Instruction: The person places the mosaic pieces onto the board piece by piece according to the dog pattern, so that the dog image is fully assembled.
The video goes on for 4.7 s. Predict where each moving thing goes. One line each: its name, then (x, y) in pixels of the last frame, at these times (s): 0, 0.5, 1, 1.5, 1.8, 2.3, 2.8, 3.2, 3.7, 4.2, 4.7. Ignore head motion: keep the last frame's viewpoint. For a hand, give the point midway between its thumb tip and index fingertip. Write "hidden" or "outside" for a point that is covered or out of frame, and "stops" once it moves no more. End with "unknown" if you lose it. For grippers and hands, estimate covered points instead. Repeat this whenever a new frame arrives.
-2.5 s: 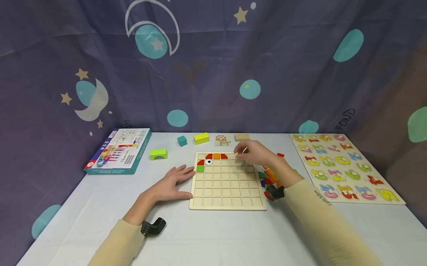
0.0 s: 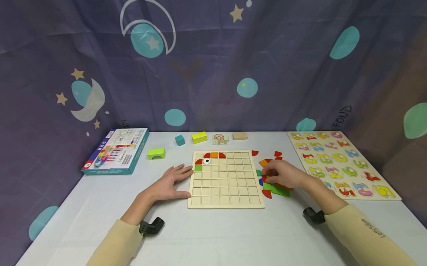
red quarter-circle tile: (265, 179) (265, 179) (258, 177) (236, 174) (222, 174) (206, 176) (198, 174) stops
right hand: (269, 180) (269, 181) (263, 175) (242, 174) (228, 174) (212, 175) (204, 174) (206, 175) (204, 176) (210, 173) (233, 162)

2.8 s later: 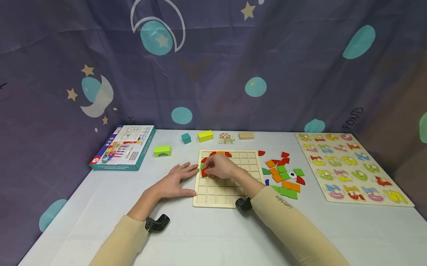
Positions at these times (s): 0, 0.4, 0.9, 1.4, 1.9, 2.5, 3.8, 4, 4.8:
right hand: (210, 172) (212, 174) (210, 175) (216, 172) (240, 162) (272, 155) (284, 162) (286, 162) (296, 175)

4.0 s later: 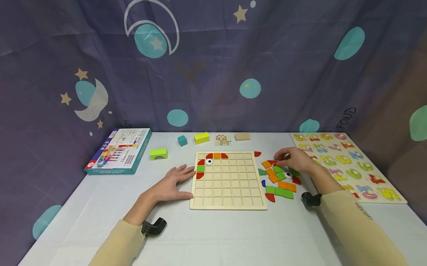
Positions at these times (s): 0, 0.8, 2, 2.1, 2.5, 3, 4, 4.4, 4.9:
white round eye tile: (288, 174) (288, 174) (265, 163) (263, 162) (249, 161) (232, 162) (225, 161) stops
right hand: (282, 162) (292, 175) (271, 164) (268, 163) (254, 161) (236, 160) (231, 162) (242, 159) (265, 161)

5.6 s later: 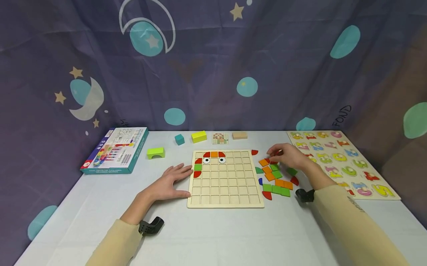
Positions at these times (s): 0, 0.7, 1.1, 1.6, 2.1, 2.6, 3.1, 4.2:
red triangle tile: (268, 160) (267, 159) (267, 155) (251, 156) (224, 158) (214, 159) stops
right hand: (274, 158) (270, 161) (271, 159) (255, 157) (229, 159) (220, 159) (219, 160) (268, 159)

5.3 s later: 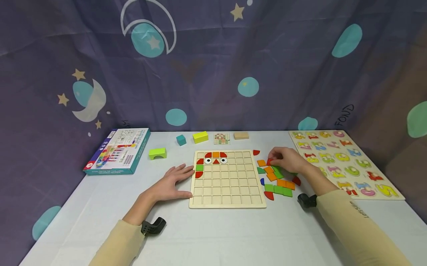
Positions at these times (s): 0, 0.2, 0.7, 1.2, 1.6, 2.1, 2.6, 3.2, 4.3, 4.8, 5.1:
red quarter-circle tile: (270, 162) (268, 160) (251, 161) (229, 168) (224, 167) stops
red quarter-circle tile: (281, 158) (281, 158) (281, 158) (281, 158) (281, 158) (281, 158) (281, 158) hidden (279, 158) (265, 162) (258, 164)
right hand: (275, 162) (273, 160) (255, 160) (233, 165) (227, 166) (227, 167) (233, 162) (271, 151) (282, 159) (270, 160) (263, 163)

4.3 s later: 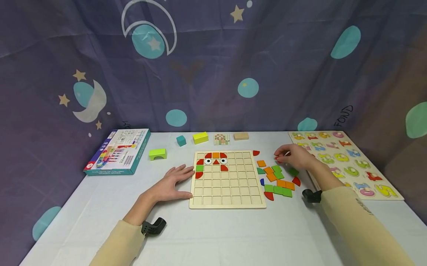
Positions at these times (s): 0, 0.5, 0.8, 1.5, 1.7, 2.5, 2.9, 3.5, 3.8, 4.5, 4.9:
red quarter-circle tile: (278, 159) (265, 162) (257, 164) (228, 172) (225, 173) stops
right hand: (282, 159) (270, 161) (263, 163) (235, 172) (231, 173) (232, 175) (234, 175) (234, 171) (246, 160) (264, 150) (260, 154)

